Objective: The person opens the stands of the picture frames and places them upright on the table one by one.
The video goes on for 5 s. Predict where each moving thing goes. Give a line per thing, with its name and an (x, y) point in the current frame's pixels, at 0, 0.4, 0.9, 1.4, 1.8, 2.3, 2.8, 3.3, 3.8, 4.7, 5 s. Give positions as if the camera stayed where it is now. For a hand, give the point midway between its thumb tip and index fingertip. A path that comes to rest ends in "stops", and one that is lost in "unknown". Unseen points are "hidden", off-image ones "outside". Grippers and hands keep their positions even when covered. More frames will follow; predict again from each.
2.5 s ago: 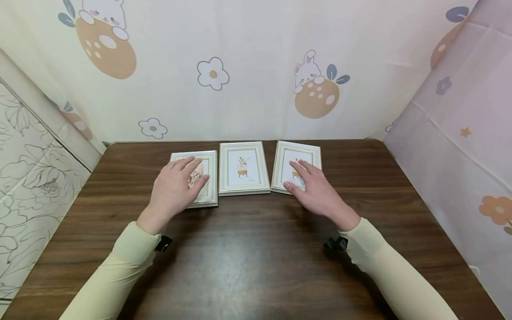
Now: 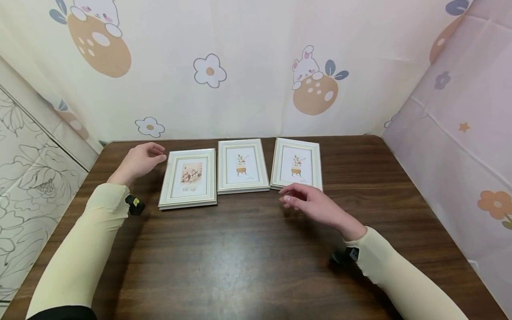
left hand: (170, 153) (170, 153) (177, 154) (179, 156) (179, 157) (179, 155) (177, 153) (175, 152) (173, 145) (173, 141) (173, 140)
right hand: (290, 198) (289, 203) (289, 210) (287, 213) (286, 214) (286, 214) (289, 210) (296, 203) (302, 192) stops

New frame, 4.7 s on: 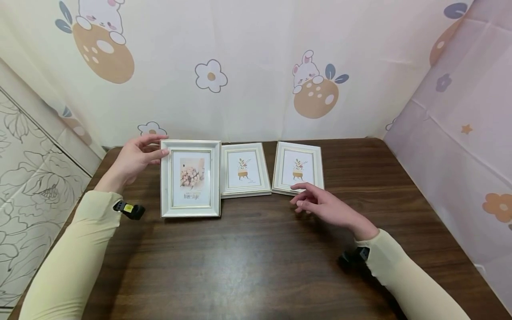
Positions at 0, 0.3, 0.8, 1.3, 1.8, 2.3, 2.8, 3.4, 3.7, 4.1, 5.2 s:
white picture frame with pink bouquet photo: (191, 179) (192, 178) (191, 180) (194, 181) (195, 184) (199, 187) (207, 192) (209, 201) stops
left hand: (175, 145) (175, 144) (171, 147) (172, 148) (172, 146) (173, 147) (177, 154) (182, 154) stops
right hand: (303, 196) (303, 196) (300, 199) (299, 198) (288, 199) (272, 199) (265, 200) (251, 199) (241, 202) (236, 202) (240, 197)

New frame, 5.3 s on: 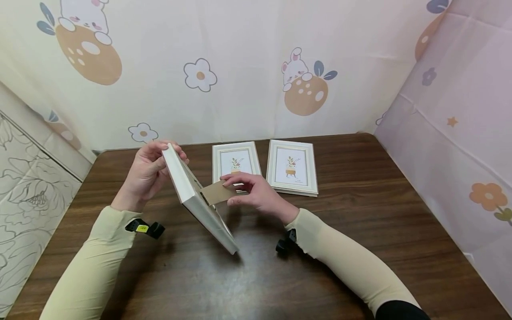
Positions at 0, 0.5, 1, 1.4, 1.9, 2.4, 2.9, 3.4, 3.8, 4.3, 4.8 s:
white picture frame with pink bouquet photo: (199, 201) (199, 202) (196, 204) (199, 204) (199, 204) (199, 203) (195, 197) (190, 186) (187, 177) (175, 163) (162, 158)
left hand: (174, 152) (176, 155) (177, 157) (179, 156) (182, 155) (179, 154) (171, 154) (159, 147) (155, 144) (141, 137) (129, 135)
right hand: (233, 195) (236, 192) (239, 190) (241, 189) (239, 190) (243, 188) (257, 187) (270, 191) (276, 199) (277, 211) (280, 211)

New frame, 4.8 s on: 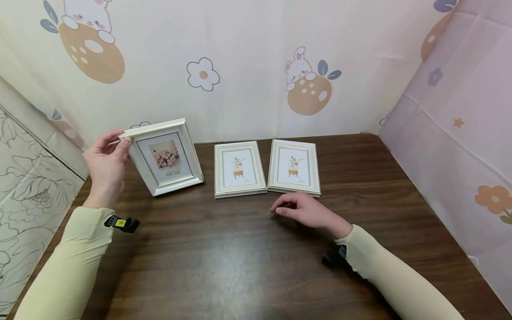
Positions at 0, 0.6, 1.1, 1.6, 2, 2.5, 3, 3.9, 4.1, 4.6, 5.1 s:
left hand: (131, 134) (126, 133) (125, 136) (128, 135) (156, 137) (204, 151) (219, 148) (227, 139) (224, 141) (225, 150) (225, 150)
right hand: (282, 211) (294, 199) (303, 191) (309, 183) (310, 181) (303, 183) (297, 192) (298, 198) stops

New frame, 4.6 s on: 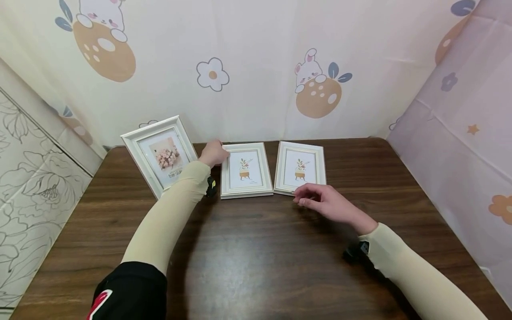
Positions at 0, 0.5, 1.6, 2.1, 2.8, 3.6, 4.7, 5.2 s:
white picture frame with potted plant print: (246, 169) (245, 170) (248, 167) (247, 167) (246, 168) (247, 171) (244, 189) (241, 202)
left hand: (232, 151) (232, 151) (237, 137) (235, 134) (232, 134) (234, 136) (226, 144) (226, 151)
right hand: (305, 200) (307, 199) (321, 186) (324, 186) (323, 196) (313, 201) (298, 199) (288, 197)

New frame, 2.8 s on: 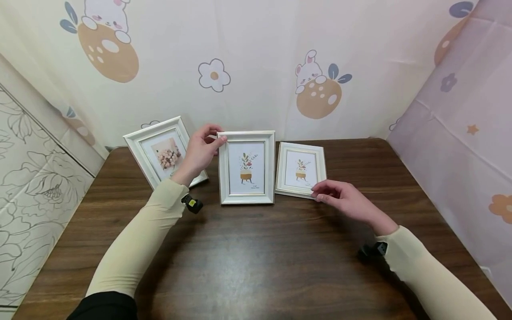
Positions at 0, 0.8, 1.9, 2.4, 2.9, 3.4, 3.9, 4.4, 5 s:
white picture frame with potted plant print: (246, 167) (248, 170) (244, 188) (242, 200) (241, 203) (238, 203) stops
left hand: (233, 134) (235, 136) (227, 143) (227, 150) (227, 148) (224, 144) stops
right hand: (324, 195) (314, 201) (299, 198) (289, 197) (273, 201) (258, 208) stops

